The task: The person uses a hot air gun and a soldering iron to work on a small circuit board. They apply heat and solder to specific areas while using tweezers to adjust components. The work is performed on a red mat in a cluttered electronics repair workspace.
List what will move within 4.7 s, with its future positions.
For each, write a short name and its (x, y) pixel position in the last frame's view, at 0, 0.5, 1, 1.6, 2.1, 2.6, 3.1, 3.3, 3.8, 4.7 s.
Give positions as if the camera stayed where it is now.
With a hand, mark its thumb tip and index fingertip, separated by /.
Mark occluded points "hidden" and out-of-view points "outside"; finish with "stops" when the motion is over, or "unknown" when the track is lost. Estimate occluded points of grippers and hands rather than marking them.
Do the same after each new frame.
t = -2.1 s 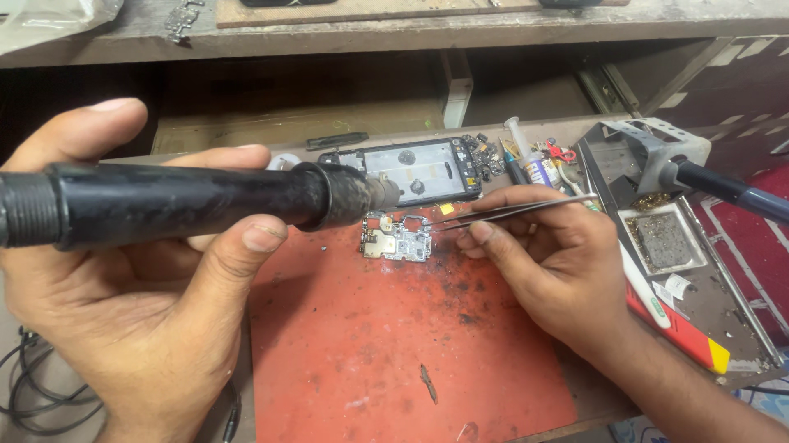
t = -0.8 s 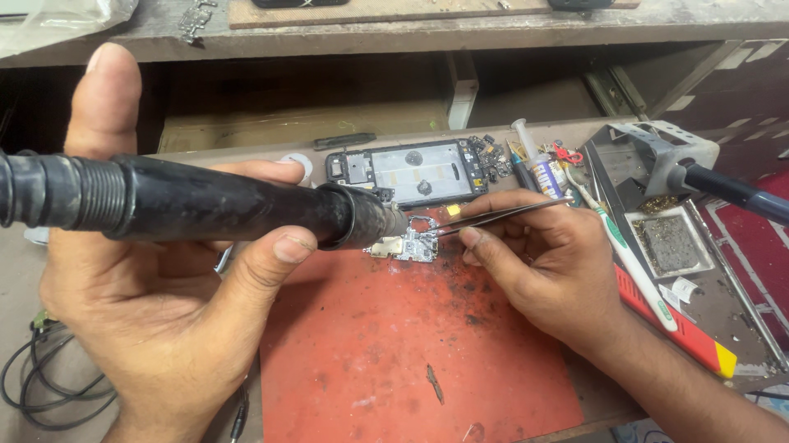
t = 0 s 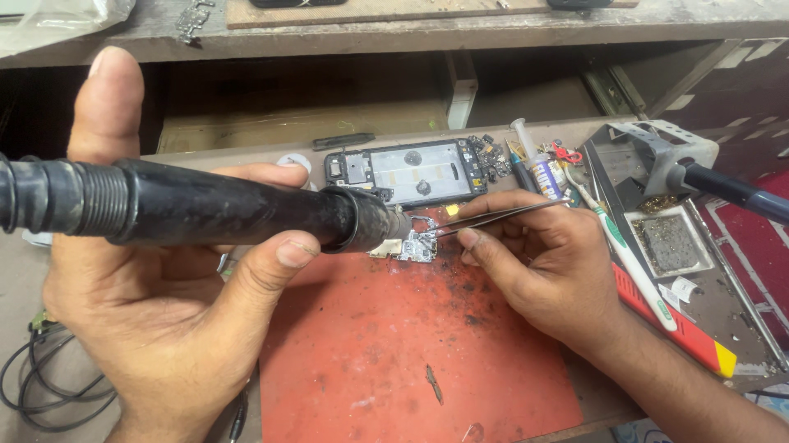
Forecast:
left hand: (314, 223)/(115, 70) (317, 222)/(119, 69) (314, 232)/(136, 80) (318, 232)/(161, 87) (320, 233)/(154, 79) (320, 230)/(159, 91) (308, 219)/(108, 66) (308, 223)/(114, 72) (309, 219)/(107, 66) (304, 216)/(100, 69)

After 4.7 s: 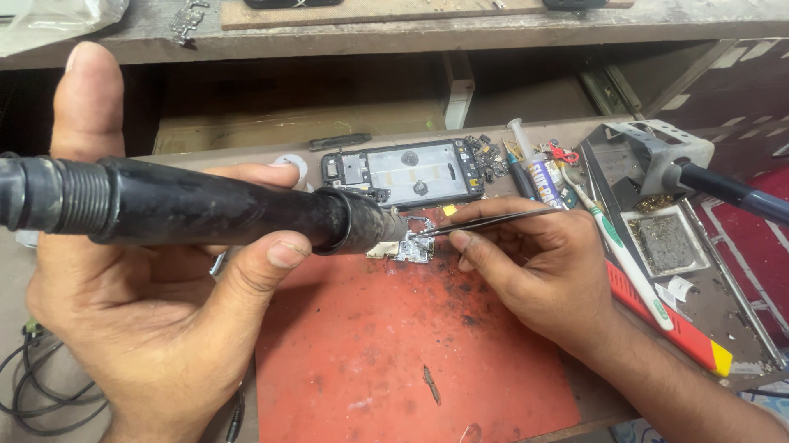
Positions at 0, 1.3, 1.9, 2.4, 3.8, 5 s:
left hand: (302, 218)/(96, 70) (301, 222)/(108, 74) (300, 219)/(101, 72) (298, 219)/(118, 76) (300, 225)/(117, 79) (302, 221)/(122, 81)

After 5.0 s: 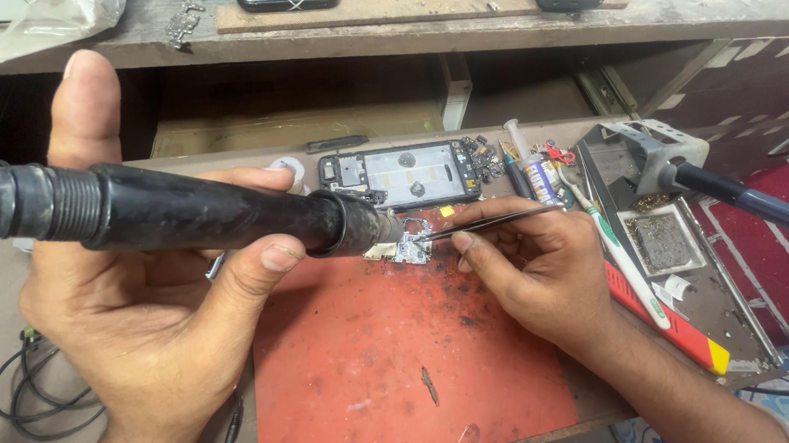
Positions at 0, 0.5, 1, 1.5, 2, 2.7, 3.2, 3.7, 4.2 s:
black hot air gun: (211, 215) (208, 216) (225, 219) (235, 219) (243, 212) (241, 207) stops
left hand: (296, 222)/(114, 83) (292, 229)/(113, 85) (305, 236)/(159, 102) (306, 237)/(218, 146) (317, 236)/(123, 86) (316, 228)/(132, 90) (319, 221)/(131, 84) (308, 228)/(126, 91) (306, 229)/(128, 95)

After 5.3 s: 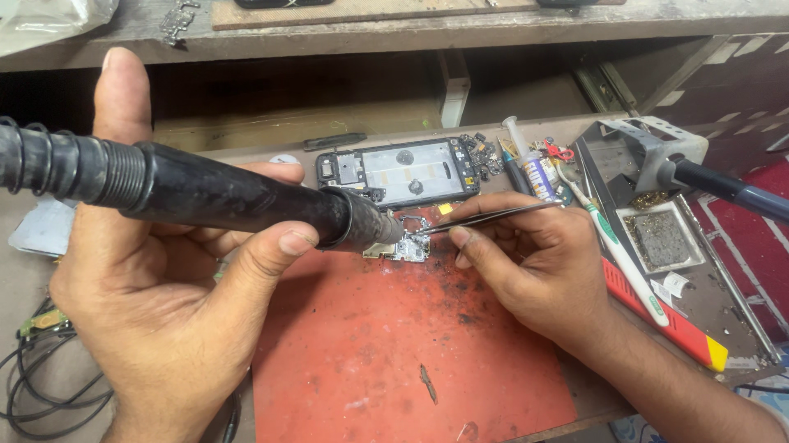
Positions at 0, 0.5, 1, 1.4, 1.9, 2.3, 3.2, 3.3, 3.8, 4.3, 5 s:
black hot air gun: (235, 198) (235, 199) (237, 198) (237, 198) (238, 198) (237, 199) (221, 198) (208, 197) (190, 182) (314, 117) (540, 100)
metal tweezers: (486, 218) (483, 221) (487, 218) (487, 218) (483, 221) (483, 220) (502, 213) (515, 203) (602, 129) (542, 170) hidden
blue-handled soldering iron: (735, 192) (735, 192) (735, 192) (735, 192) (735, 192) (735, 192) (735, 192) (735, 192) (735, 192) (735, 192) (702, 202)
left hand: (310, 219)/(128, 88) (308, 219)/(126, 89) (312, 221)/(131, 90) (312, 221)/(131, 90) (310, 220)/(135, 92) (310, 219)/(134, 88) (306, 213)/(122, 77) (295, 210)/(102, 71) (276, 201)/(123, 100) (385, 139)/(348, 127) (597, 144)/(539, 16)
right hand: (462, 234)/(452, 217) (460, 237)/(450, 220) (463, 234)/(453, 217) (463, 235)/(454, 220) (460, 235)/(450, 218) (462, 237)/(452, 219) (472, 230)/(464, 209) (482, 223)/(475, 196) (568, 147)/(556, 129) (542, 185)/(557, 160) (732, 169)/(745, 145)

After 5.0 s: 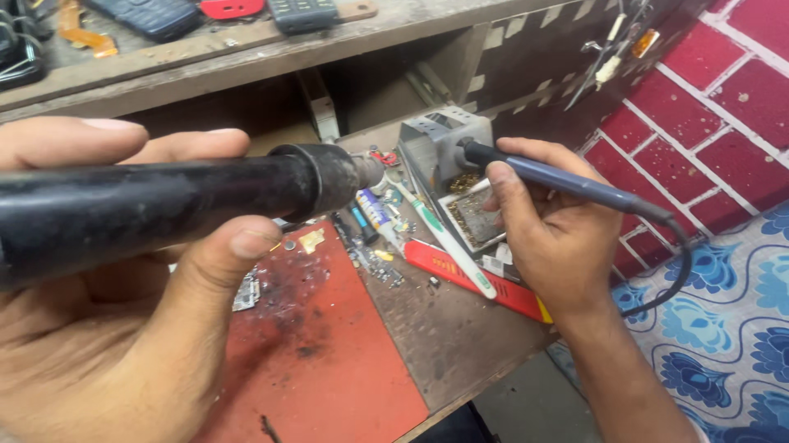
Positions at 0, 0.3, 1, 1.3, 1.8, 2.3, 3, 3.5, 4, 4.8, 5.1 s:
black hot air gun: (154, 204) (223, 179) (256, 194) (252, 201) (247, 201) (256, 206) (254, 203) (258, 203) (253, 202) (119, 204) outside
blue-handled soldering iron: (552, 178) (626, 212) (564, 234) (562, 236) (560, 246) (572, 237) (570, 227) (580, 233) (569, 227) (632, 213) (575, 227)
left hand: (262, 216)/(116, 134) (305, 191)/(187, 129) (330, 197)/(228, 149) (324, 207)/(223, 153) (321, 208)/(222, 154) (324, 213)/(225, 149) (325, 206)/(230, 160) (329, 210)/(238, 161) (327, 208)/(231, 152) (210, 219)/(66, 158) (13, 244)/outside
right hand: (498, 169)/(504, 145) (603, 192)/(581, 192) (518, 206)/(515, 190) (515, 212)/(509, 194) (519, 212)/(519, 199) (528, 213)/(521, 194) (527, 203)/(521, 186) (533, 202)/(520, 196) (530, 199)/(523, 189) (637, 188)/(576, 185) (517, 211)/(484, 200)

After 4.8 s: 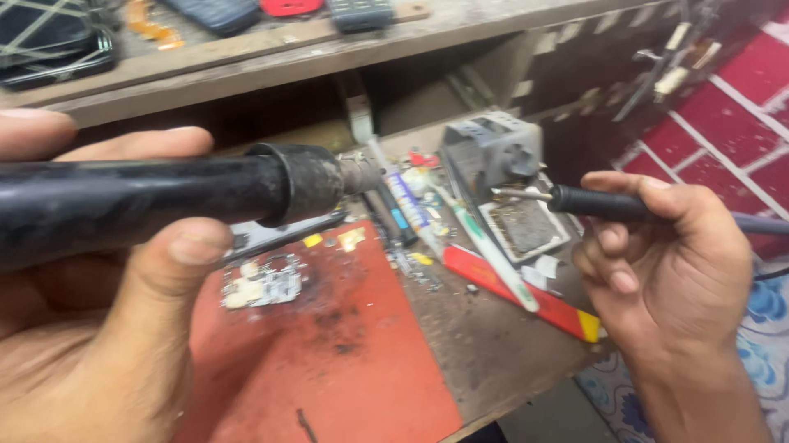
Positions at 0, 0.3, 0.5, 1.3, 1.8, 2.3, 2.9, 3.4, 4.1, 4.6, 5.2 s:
black hot air gun: (129, 201) outside outside outside outside outside outside outside outside outside outside
blue-handled soldering iron: (653, 212) (570, 232) (490, 246) (400, 270) (376, 266) (373, 273) stops
left hand: (224, 217)/(74, 152) (19, 244)/outside outside outside outside outside outside outside outside outside outside
right hand: (670, 186)/(604, 183) (542, 210)/(505, 198) (429, 250)/(423, 212) (333, 264)/(330, 235) (311, 268)/(305, 239) (313, 282)/(311, 254) (320, 286)/(315, 260) (317, 286)/(314, 259) stops

